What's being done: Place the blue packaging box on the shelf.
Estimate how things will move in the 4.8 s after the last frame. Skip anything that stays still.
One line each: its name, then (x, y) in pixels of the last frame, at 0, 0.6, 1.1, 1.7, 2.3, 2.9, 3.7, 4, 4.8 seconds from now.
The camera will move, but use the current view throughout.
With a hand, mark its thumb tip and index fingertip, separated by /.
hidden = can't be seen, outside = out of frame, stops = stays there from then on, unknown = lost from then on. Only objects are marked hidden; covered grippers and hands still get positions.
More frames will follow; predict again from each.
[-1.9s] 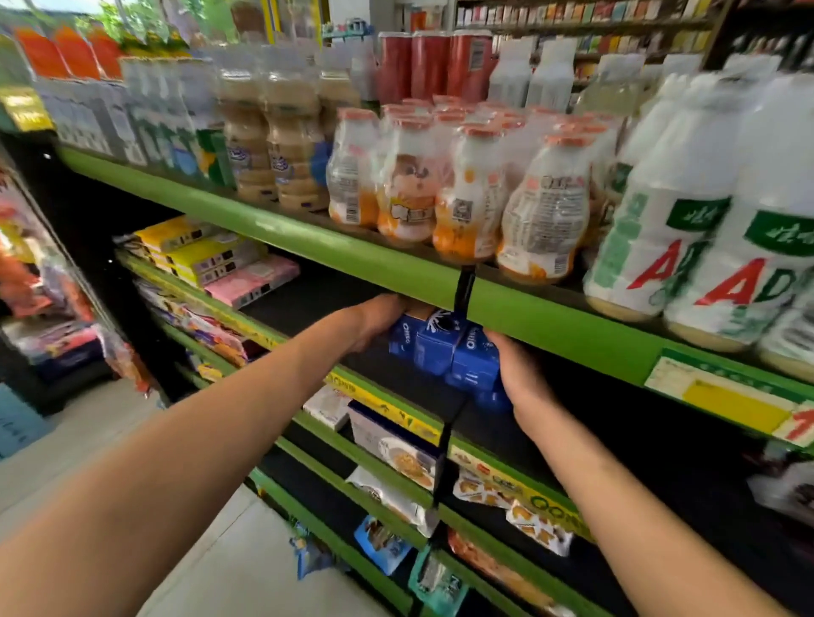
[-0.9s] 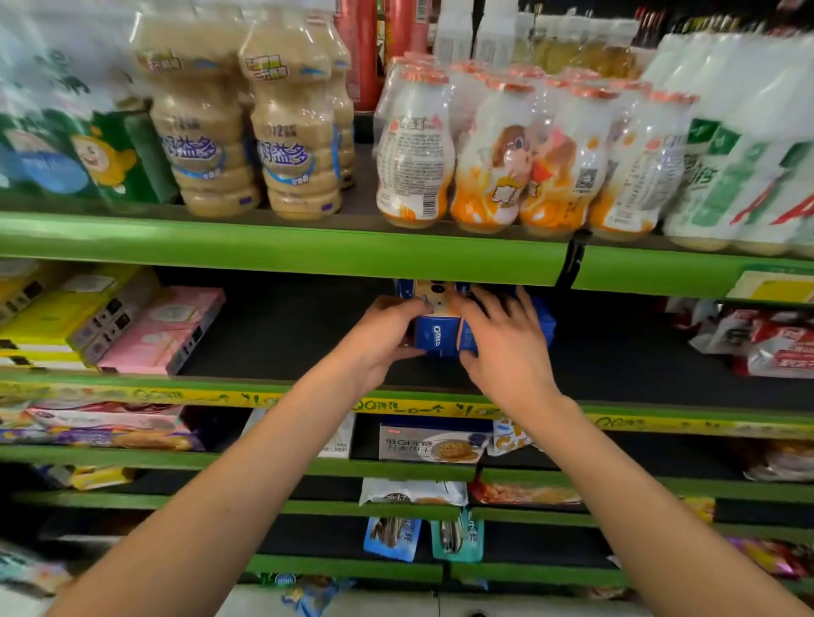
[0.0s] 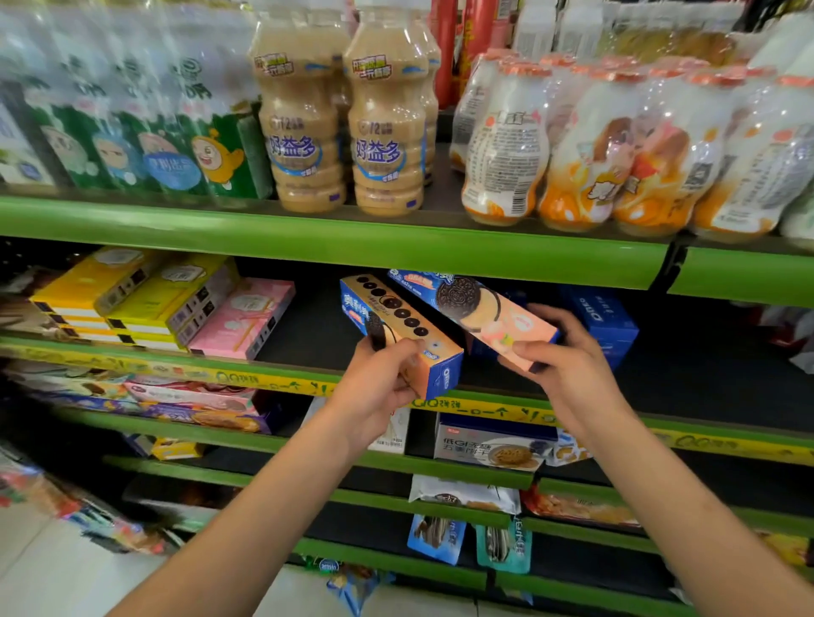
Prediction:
blue and peach Oreo box: (399, 333) (388, 340) (390, 364) (323, 342) (359, 386) (389, 400) (376, 404) (379, 394) (381, 394)
blue and peach Oreo box: (473, 314) (447, 353) (446, 373) (442, 431) (432, 335) (409, 350) (393, 356) (396, 348) (399, 349)
left hand: (424, 344)/(410, 335) (389, 320)/(383, 325) (388, 382)/(388, 322) (318, 353)/(318, 302) (373, 406)/(372, 377) (390, 407)/(392, 373) (376, 411)/(386, 388) (372, 399)/(382, 383) (291, 365)/(286, 357)
right hand: (510, 352)/(520, 311) (440, 417)/(424, 368) (429, 401)/(421, 375) (506, 467)/(464, 381) (478, 380)/(477, 328) (468, 382)/(454, 333) (455, 411)/(435, 341) (456, 406)/(438, 337) (460, 402)/(443, 337)

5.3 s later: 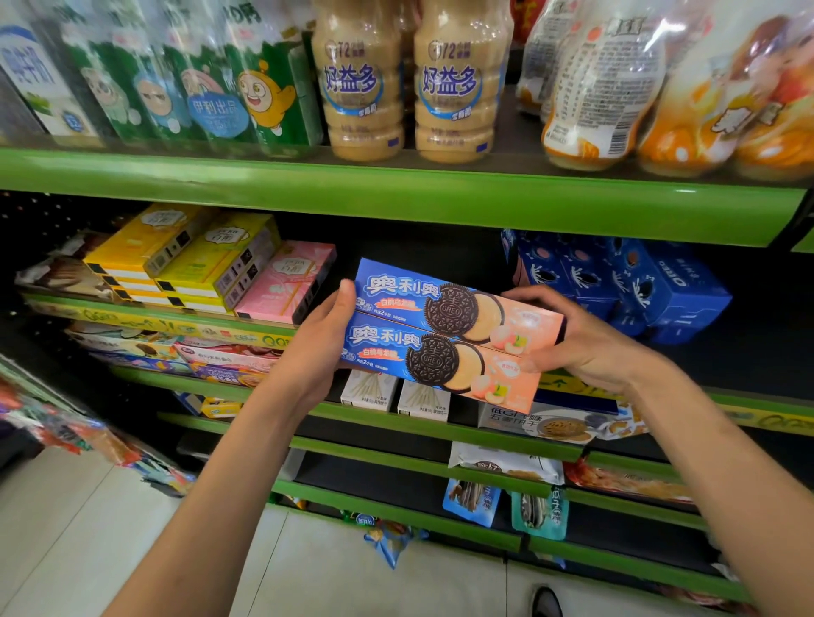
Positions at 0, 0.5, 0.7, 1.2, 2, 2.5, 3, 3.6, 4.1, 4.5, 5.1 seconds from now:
blue and peach Oreo box: (438, 363) (440, 363) (442, 363) (441, 366) (441, 370) (441, 374) (440, 372) (431, 353) (389, 311) (369, 319) (365, 323)
blue and peach Oreo box: (458, 314) (456, 312) (458, 312) (457, 314) (457, 318) (459, 322) (470, 316) (450, 289) (405, 263) (377, 271) (370, 274)
left hand: (352, 279)/(375, 295) (356, 280)/(377, 301) (356, 278)/(378, 300) (360, 282)/(378, 300) (362, 289)/(379, 303) (369, 296)/(380, 311) (376, 348)/(365, 307) (355, 304)/(350, 278) (328, 262)/(333, 253) (318, 273)/(306, 242) (307, 278)/(295, 239)
right hand: (521, 371)/(503, 304) (523, 370)/(502, 303) (522, 371)/(502, 304) (523, 372)/(501, 304) (522, 377)/(500, 307) (521, 352)/(503, 293) (521, 369)/(522, 299) (510, 338)/(502, 265) (456, 318)/(460, 238) (440, 314)/(433, 244) (427, 310)/(427, 243)

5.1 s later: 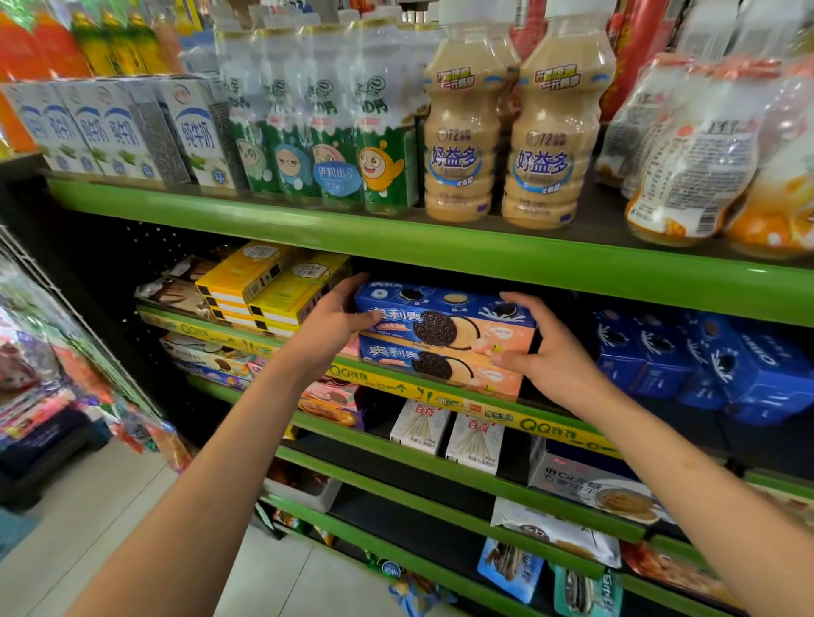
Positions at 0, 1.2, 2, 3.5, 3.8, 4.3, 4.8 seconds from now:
blue and peach Oreo box: (439, 366) (458, 358) (432, 352) (466, 360) stops
blue and peach Oreo box: (445, 321) (449, 317) (453, 314) (493, 330) stops
blue and pink Oreo box: (618, 347) (618, 347) (641, 340) outside outside outside outside
blue and pink Oreo box: (663, 355) (663, 355) (663, 355) outside outside outside outside
left hand: (379, 317)/(371, 280) (435, 359)/(433, 309) (510, 341)/(514, 310) outside outside (764, 428)/(720, 392) (784, 448)/(692, 380)
right hand: (490, 359)/(498, 295) (495, 315)/(480, 310) (611, 366)/(597, 349) outside/(807, 349) outside outside outside

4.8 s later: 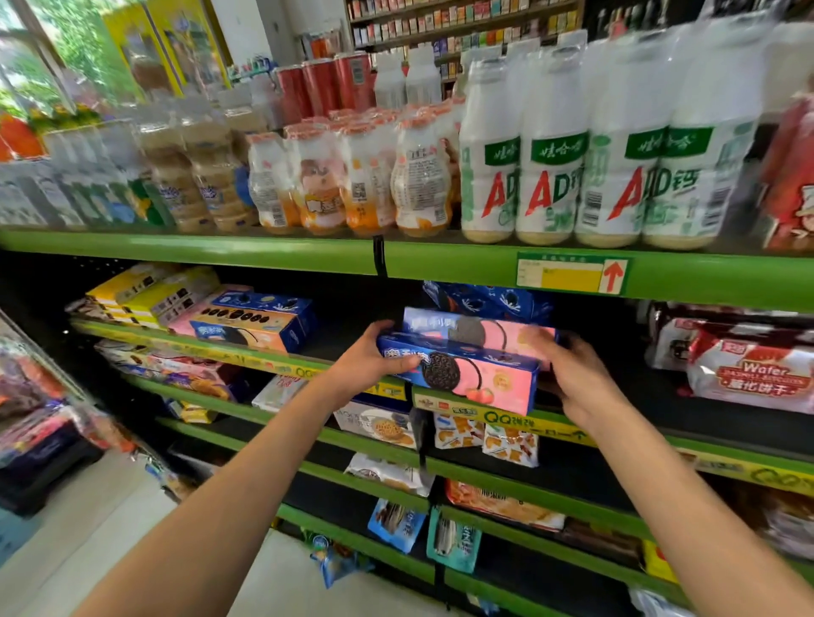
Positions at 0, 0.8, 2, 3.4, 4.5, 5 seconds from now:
blue and pink Oreo box: (458, 373) (461, 370) (501, 379) stops
blue and pink Oreo box: (481, 335) (475, 329) (502, 335) stops
left hand: (420, 364)/(396, 328) (404, 328)/(401, 335) (424, 299)/(452, 322) (424, 306)/(451, 328) stops
right hand: (524, 330)/(526, 328) (532, 325)/(529, 323) (576, 304)/(564, 308) (575, 307)/(570, 312) (574, 307)/(567, 316) (572, 309)/(560, 322)

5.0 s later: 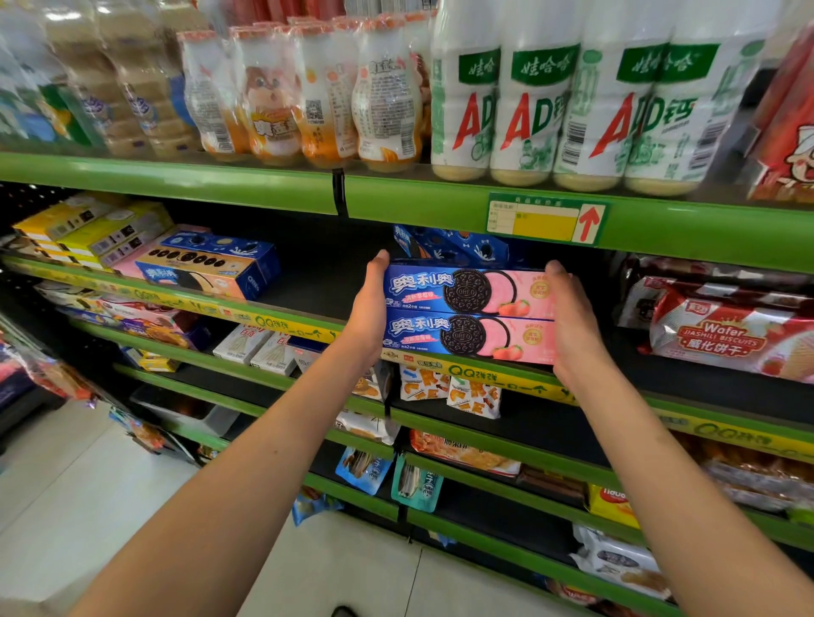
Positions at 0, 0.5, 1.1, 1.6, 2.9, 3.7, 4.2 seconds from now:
blue and pink Oreo box: (468, 336) (469, 335) (470, 337) (471, 336) (450, 324) (451, 327) (442, 320)
blue and pink Oreo box: (468, 290) (470, 290) (474, 290) (489, 276) (489, 276) (488, 282) (442, 271)
left hand: (392, 255)/(419, 282) (390, 255)/(420, 281) (386, 252)/(411, 277) (420, 338)/(409, 299) (397, 340)/(388, 291) (396, 343)/(386, 296) (390, 317)/(365, 261)
right hand: (544, 261)/(531, 275) (546, 260)/(533, 274) (544, 261)/(542, 268) (557, 285)/(559, 262) (566, 296)/(565, 264) (564, 300)/(560, 265) (515, 279)/(509, 258)

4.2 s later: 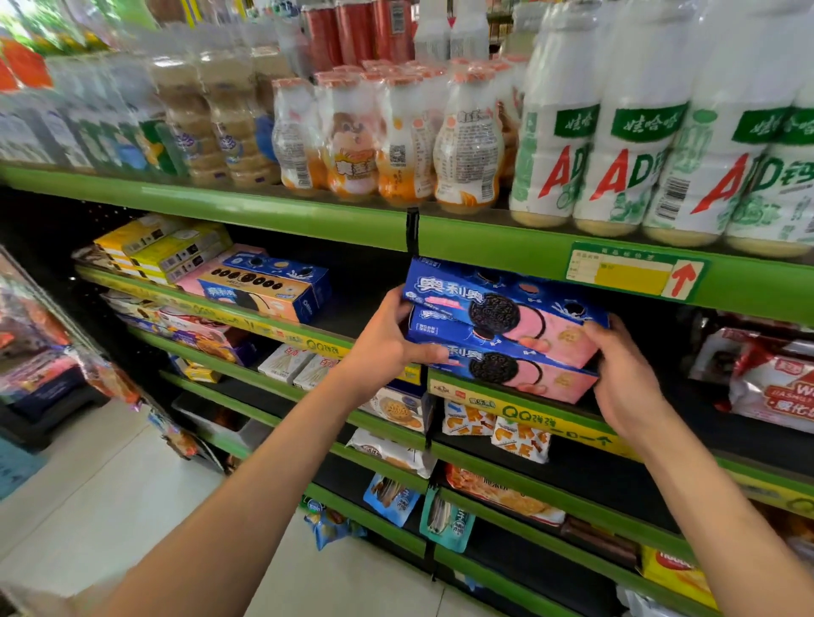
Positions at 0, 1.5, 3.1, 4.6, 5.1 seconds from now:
blue and pink Oreo box: (501, 360) (250, 268) (251, 270) (237, 265) (237, 265)
blue and pink Oreo box: (504, 310) (260, 240) stops
bunch of blue and brown Oreo boxes: (503, 283) (503, 283) (503, 283) (510, 302) (472, 316)
left hand: (450, 354)/(423, 295) (222, 268)/(215, 233) (205, 246)/(214, 239) (448, 270)/(452, 267) (423, 295)/(423, 272)
right hand: (582, 324)/(574, 301) (321, 255)/(322, 243) (319, 239)/(308, 251) (535, 295)/(558, 285) (527, 320)/(541, 294)

